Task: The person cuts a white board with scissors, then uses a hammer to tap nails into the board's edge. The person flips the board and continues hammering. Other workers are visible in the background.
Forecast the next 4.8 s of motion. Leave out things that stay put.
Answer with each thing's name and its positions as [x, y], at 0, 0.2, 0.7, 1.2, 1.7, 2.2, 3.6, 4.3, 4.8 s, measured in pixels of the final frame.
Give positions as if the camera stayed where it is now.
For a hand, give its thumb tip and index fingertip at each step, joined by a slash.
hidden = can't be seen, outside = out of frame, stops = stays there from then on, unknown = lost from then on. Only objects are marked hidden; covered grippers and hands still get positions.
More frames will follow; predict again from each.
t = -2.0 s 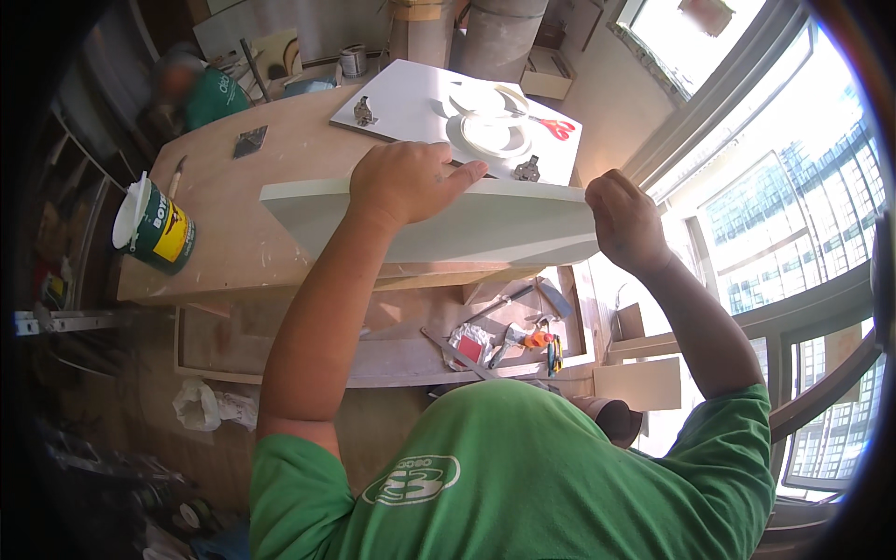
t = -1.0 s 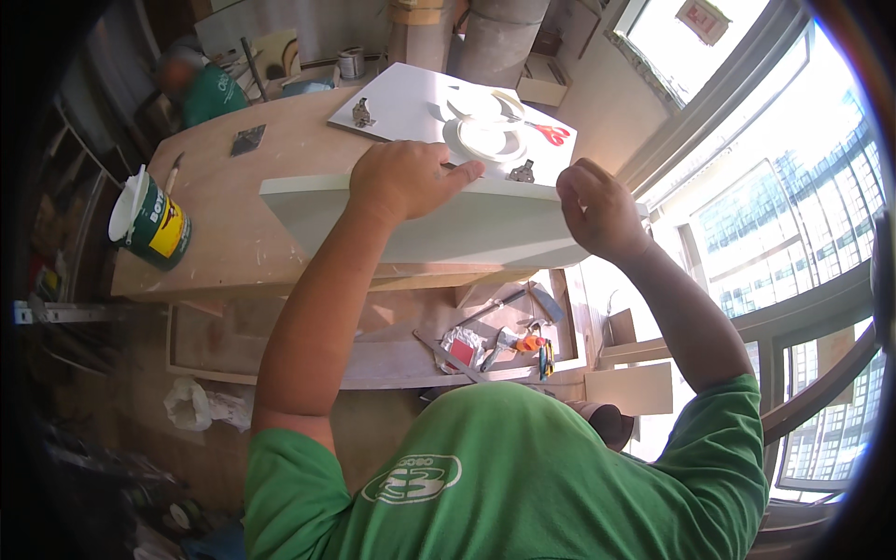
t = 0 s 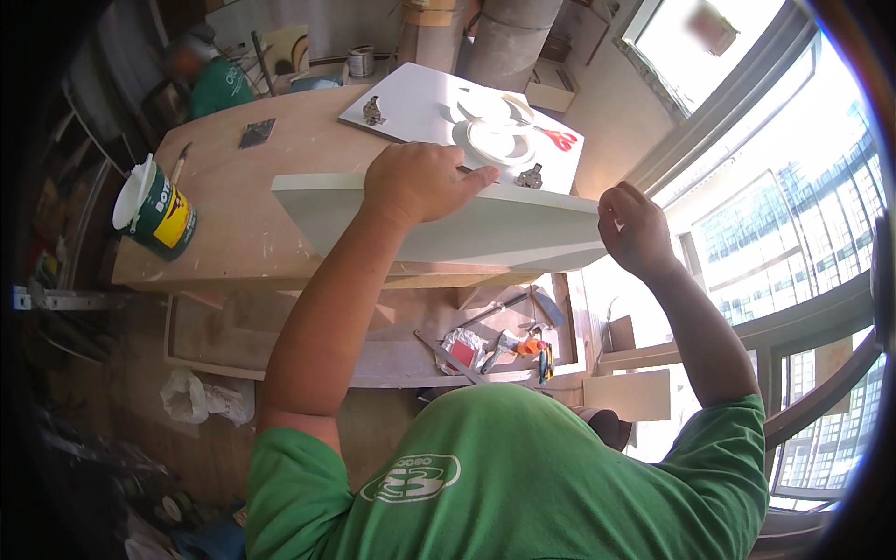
white laminated board: [448, 228] [450, 229] [467, 229] [487, 225] [501, 227] [451, 258] [456, 296] [477, 229] [459, 227]
thin cutter blade: hidden hidden hidden hidden [561, 386] [533, 360] [536, 337] hidden hidden
left hand: [492, 177]/[449, 172] [493, 176]/[449, 172] [486, 173]/[446, 173] [476, 164]/[441, 167] [435, 110]/[425, 157] [399, 131]/[377, 159] [388, 149]/[368, 178] [457, 148]/[421, 169] [471, 144]/[437, 161]
right hand: [605, 213]/[606, 211] [597, 214]/[598, 213] [579, 216]/[583, 214] [591, 320]/[594, 324] [563, 398]/[566, 403] [535, 380]/[533, 379] [537, 348]/[538, 352] [518, 281]/[511, 280] [496, 284]/[486, 281]

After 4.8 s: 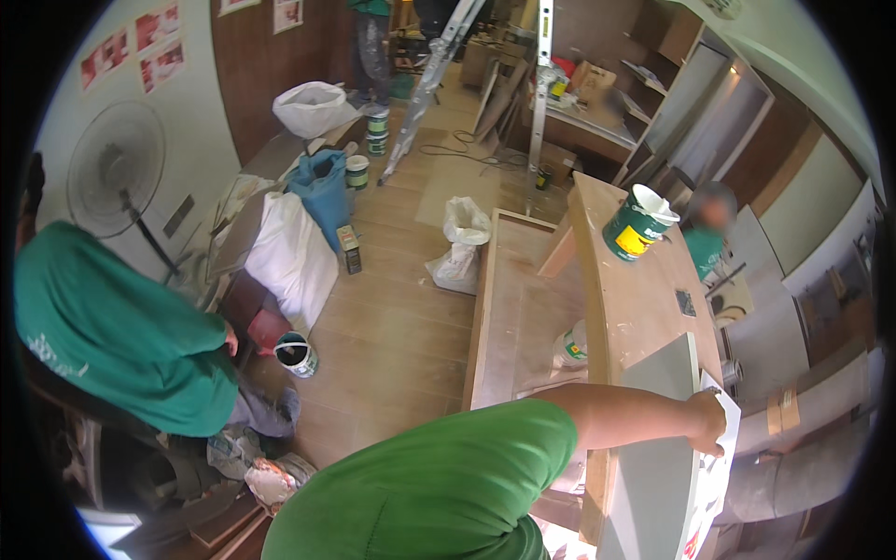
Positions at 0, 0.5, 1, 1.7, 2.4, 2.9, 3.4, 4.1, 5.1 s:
white laminated board: [655, 462] [655, 466] [650, 481] [638, 482] [646, 482] stops
left hand: [716, 450]/[699, 435] [717, 439]/[703, 419] [711, 440]/[694, 422] [713, 417]/[698, 399] [714, 417]/[696, 396] [716, 425]/[701, 404] [717, 418]/[700, 398] [715, 414]/[698, 396] [715, 425]/[699, 404]
right hand: [571, 512]/[572, 505] [565, 528]/[570, 517] outside outside outside outside outside outside outside

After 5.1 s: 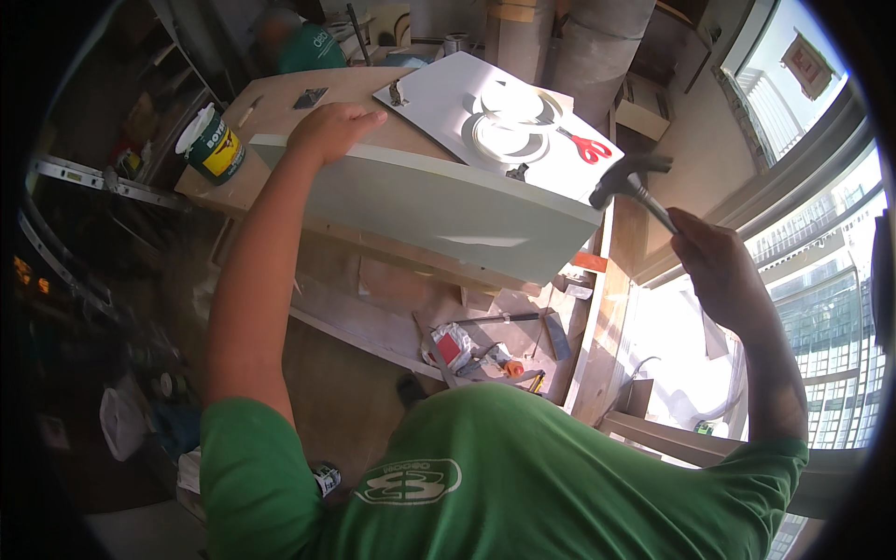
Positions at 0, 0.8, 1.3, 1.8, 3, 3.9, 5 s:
white laminated board: [434, 207] [438, 210] [431, 208] [437, 209] [434, 213] [401, 195] [352, 201]
claw hammer: [651, 204] [629, 186] [648, 190] [654, 203] [478, 141] [475, 148] [404, 117]
left hand: [380, 116]/[356, 131] [382, 115]/[359, 128] [385, 113]/[359, 130] [390, 110]/[368, 125] [390, 111]/[371, 125] [277, 125]/[264, 121] [294, 120]/[305, 123]
right hand: [686, 232]/[675, 211] [603, 201]/[609, 208] [644, 196]/[634, 199] [683, 232]/[658, 192] [527, 153]/[486, 123] [513, 166]/[478, 135] [407, 132]/[402, 103]

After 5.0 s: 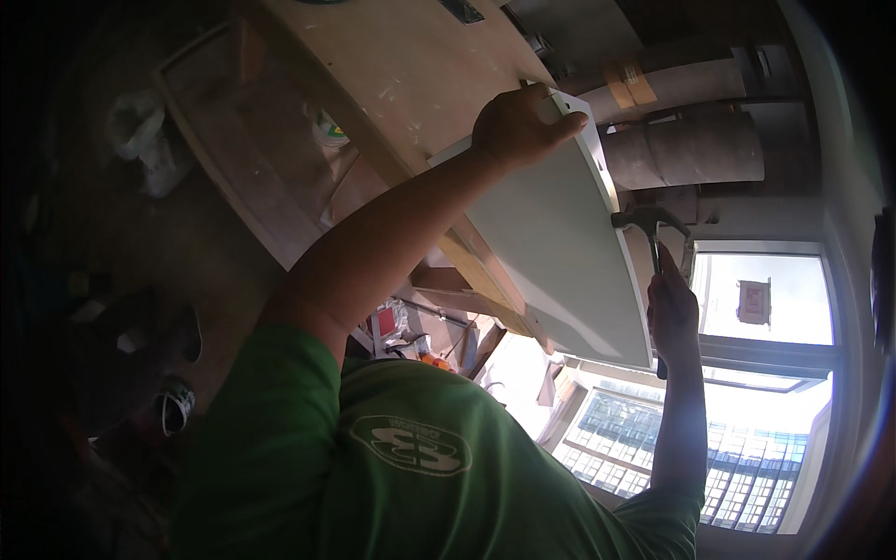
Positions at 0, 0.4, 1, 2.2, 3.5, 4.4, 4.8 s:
white laminated board: [560, 252] [557, 242] [547, 237] [553, 245] stops
claw hammer: [657, 263] [674, 238] [650, 168] [648, 149] [660, 257] [610, 136] [621, 142]
left hand: [585, 127]/[550, 107] [564, 147]/[541, 119] [565, 151]/[546, 124] [560, 149]/[540, 122] [556, 152]/[529, 128] [547, 146]/[525, 129] [547, 145]/[522, 126]
right hand: [656, 282]/[657, 246] [673, 259]/[673, 225] [651, 182]/[647, 146] [647, 170]/[642, 130] [662, 271]/[662, 240] [632, 171]/[628, 142] [634, 183]/[627, 161]

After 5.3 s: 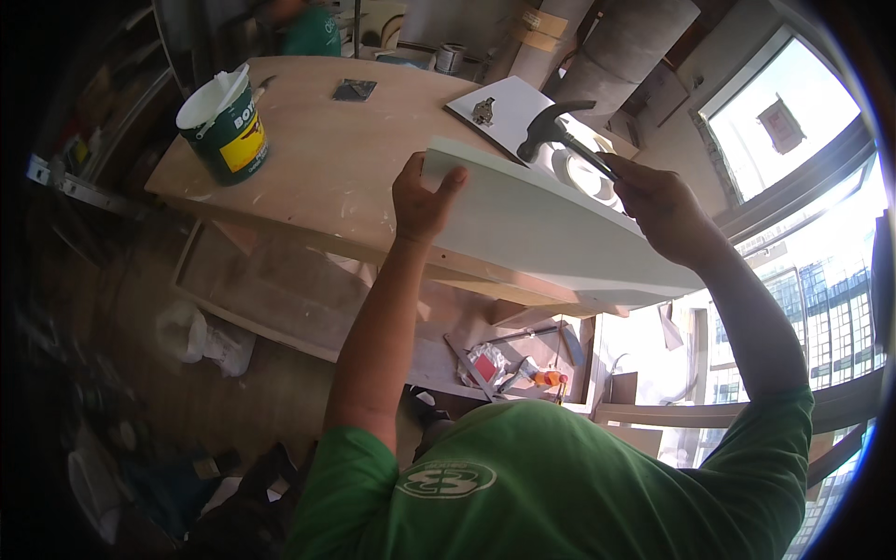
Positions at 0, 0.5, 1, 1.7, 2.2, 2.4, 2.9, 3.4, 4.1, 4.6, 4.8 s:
white laminated board: [546, 238] [547, 232] [544, 231] [551, 237] [547, 240] [539, 242] [580, 291] [578, 328] [592, 289] [566, 295] [563, 300]
claw hammer: [585, 153] [640, 186] [677, 218] [711, 269] [735, 331] [697, 335] [660, 328] [659, 331] [661, 319] [644, 338] [640, 340]
left hand: [470, 168]/[448, 163] [466, 166]/[445, 160] [457, 168]/[442, 159] [446, 165]/[434, 153] [409, 159]/[410, 154] [385, 158]/[387, 148] [433, 231]/[431, 187] [564, 331]/[535, 310] [528, 324]/[537, 275] [492, 330]/[499, 279] [492, 323]/[495, 273]
right hand: [621, 190]/[603, 171] [666, 220]/[652, 198] [698, 253]/[689, 232] [727, 297]/[723, 275] [733, 313]/[728, 324] [691, 329]/[690, 307] [652, 326]/[649, 298] [652, 342]/[645, 303] [654, 311]/[651, 321] [637, 331]/[636, 339] [632, 334]/[632, 340]

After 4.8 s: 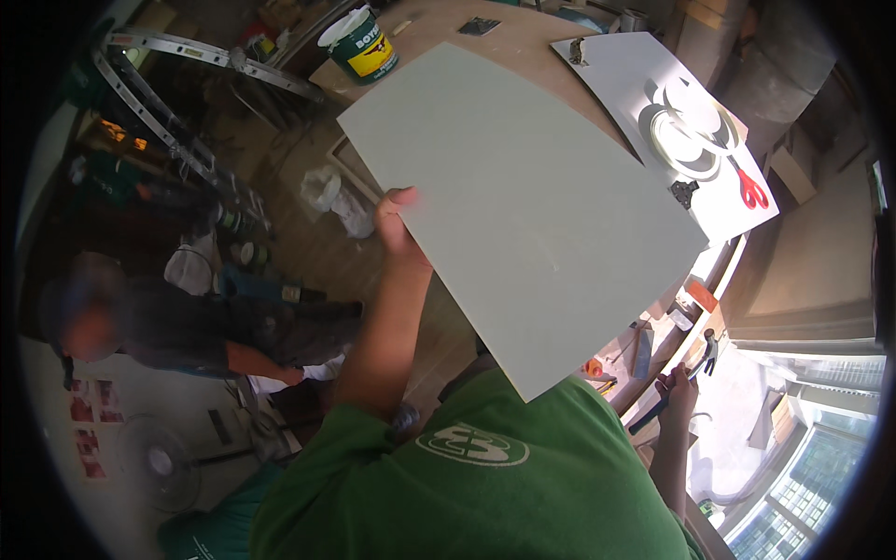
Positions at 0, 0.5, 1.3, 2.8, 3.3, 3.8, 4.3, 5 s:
white laminated board: [521, 217] [462, 177] [490, 177] [504, 178] [505, 190] [506, 191] [500, 173] [500, 189]
claw hammer: [686, 378] [676, 373] [765, 358] [566, 5] [557, 13] [535, 53] [544, 65] [544, 58]
left hand: [404, 190]/[434, 156] [436, 85]/[447, 80] [497, 126]/[491, 100] [517, 135]/[514, 80] [518, 131]/[503, 87] [518, 129]/[506, 96] [514, 188]/[505, 145] [473, 316]/[476, 306]
right hand: [681, 364]/[676, 371] [665, 366]/[662, 373] [759, 354]/[747, 354] [580, 9]/[597, 26] [574, 21]/[591, 38] [563, 64]/[585, 89] [572, 73]/[591, 94] [569, 61]/[590, 83]

